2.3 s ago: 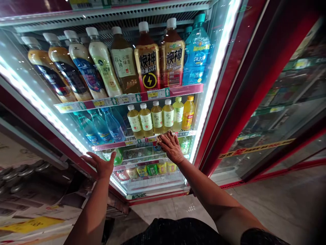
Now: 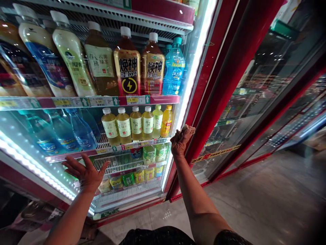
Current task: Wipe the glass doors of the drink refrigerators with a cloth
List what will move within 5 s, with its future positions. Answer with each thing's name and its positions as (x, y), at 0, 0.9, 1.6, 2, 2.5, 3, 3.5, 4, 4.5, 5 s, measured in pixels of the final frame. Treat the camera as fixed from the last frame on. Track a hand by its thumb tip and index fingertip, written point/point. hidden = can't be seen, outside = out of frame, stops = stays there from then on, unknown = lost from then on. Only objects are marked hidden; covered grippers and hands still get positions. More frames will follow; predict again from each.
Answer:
brown cleaning cloth: hidden (178, 133) (170, 137) (156, 141) (144, 141) (129, 146) (113, 145) (97, 146) (75, 145) (54, 151)
left hand: (109, 161)/(81, 153) (110, 161)/(83, 153) (110, 163)/(84, 154) (109, 164)/(85, 156) (100, 167)/(86, 158) (80, 171)/(65, 160) (67, 176)/(46, 165) (57, 176)/(28, 167) (50, 180)/(21, 170) (47, 182)/(23, 170)

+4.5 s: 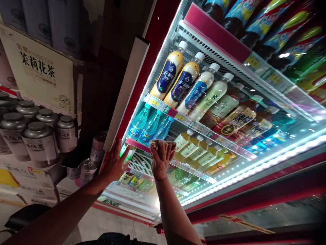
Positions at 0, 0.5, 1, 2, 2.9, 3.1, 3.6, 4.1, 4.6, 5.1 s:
brown cleaning cloth: (163, 147) (147, 141) (136, 127) (142, 109) (135, 133) (146, 134) (158, 141) (174, 148) (187, 156) (188, 163)
left hand: (127, 158)/(130, 146) (124, 158)/(125, 143) (124, 149)/(119, 132) (131, 137)/(123, 112) (128, 156)/(121, 140) (129, 162)/(128, 146) (135, 151)/(131, 134) (142, 150)/(140, 136) (152, 156)/(155, 144) (151, 155)/(152, 143)
right hand: (153, 154)/(150, 147) (139, 151)/(135, 142) (124, 138)/(119, 129) (128, 115)/(124, 103) (128, 141)/(124, 133) (135, 143)/(132, 135) (145, 149)/(144, 140) (162, 153)/(162, 146) (175, 161)/(177, 153) (178, 166)/(181, 160)

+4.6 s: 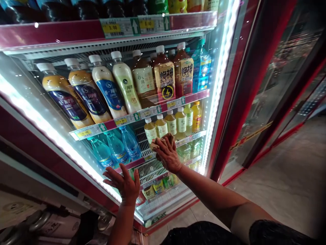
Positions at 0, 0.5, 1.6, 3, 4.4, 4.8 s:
brown cleaning cloth: (162, 142) (169, 145) (195, 135) (223, 125) (225, 115) (219, 119)
left hand: (136, 170)/(120, 166) (137, 169)/(120, 165) (152, 165)/(136, 158) (155, 161)/(134, 160) (155, 161)/(135, 161) (156, 163)/(142, 160)
right hand: (157, 155)/(152, 149) (165, 155)/(160, 150) (187, 144)/(184, 138) (213, 131)/(215, 122) (214, 122)/(221, 111) (207, 126)/(211, 116)

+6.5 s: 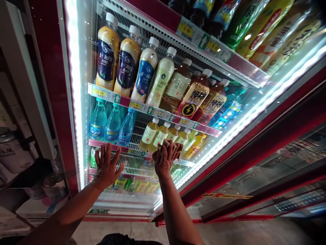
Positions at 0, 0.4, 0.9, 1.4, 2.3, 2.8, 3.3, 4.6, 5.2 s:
brown cleaning cloth: (169, 150) (161, 148) (148, 146) (135, 141) (114, 136) (105, 134) (95, 130) (86, 112) (102, 108)
left hand: (124, 162)/(120, 149) (121, 164)/(119, 150) (105, 158)/(100, 145) (97, 157)/(93, 144) (88, 157)/(85, 142) (83, 161)/(83, 145) (82, 158)/(66, 140) (65, 141)/(36, 113) (74, 142)/(55, 109)
right hand: (161, 152)/(162, 144) (155, 149)/(156, 141) (142, 148)/(141, 139) (130, 144)/(128, 135) (108, 142)/(104, 131) (97, 139)/(90, 129) (84, 136)/(75, 126) (68, 120)/(56, 106) (86, 117)/(77, 102)

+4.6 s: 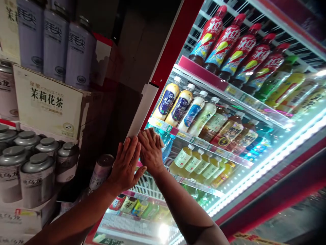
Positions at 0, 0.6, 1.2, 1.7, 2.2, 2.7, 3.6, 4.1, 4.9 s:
brown cleaning cloth: (153, 140) (165, 138) (172, 145) (182, 153) (199, 161) (212, 165) (224, 172) (240, 177) (245, 187)
left hand: (145, 165)/(141, 144) (153, 167)/(145, 140) (158, 157)/(151, 136) (156, 152)/(157, 138) (164, 157)/(163, 142) (172, 160)/(175, 148) (176, 164)/(175, 148) (175, 163)/(175, 150) (174, 166)/(169, 153)
right hand: (138, 145)/(134, 134) (151, 143)/(148, 132) (162, 150)/(161, 139) (172, 157)/(171, 147) (188, 162)/(188, 152) (200, 165)/(201, 156) (211, 173)/(214, 165) (225, 176)/(231, 168) (232, 186)/(239, 177)

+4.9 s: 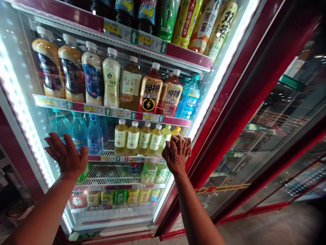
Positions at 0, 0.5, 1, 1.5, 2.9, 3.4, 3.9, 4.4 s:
brown cleaning cloth: (178, 146) (194, 144) (200, 137) (202, 129) (168, 128) (157, 121) (145, 118) (130, 119)
left hand: (88, 147)/(64, 134) (89, 148)/(64, 135) (89, 148)/(65, 136) (89, 148)/(66, 137) (89, 152)/(67, 139) (88, 154)/(68, 141) (87, 156)/(69, 142) (77, 152)/(57, 136)
right hand: (168, 150)/(170, 138) (184, 144)/(192, 134) (190, 139)/(198, 129) (191, 133)/(198, 121) (159, 132)/(155, 122) (148, 129)/(143, 117) (137, 125)/(132, 112) (123, 126)/(117, 113)

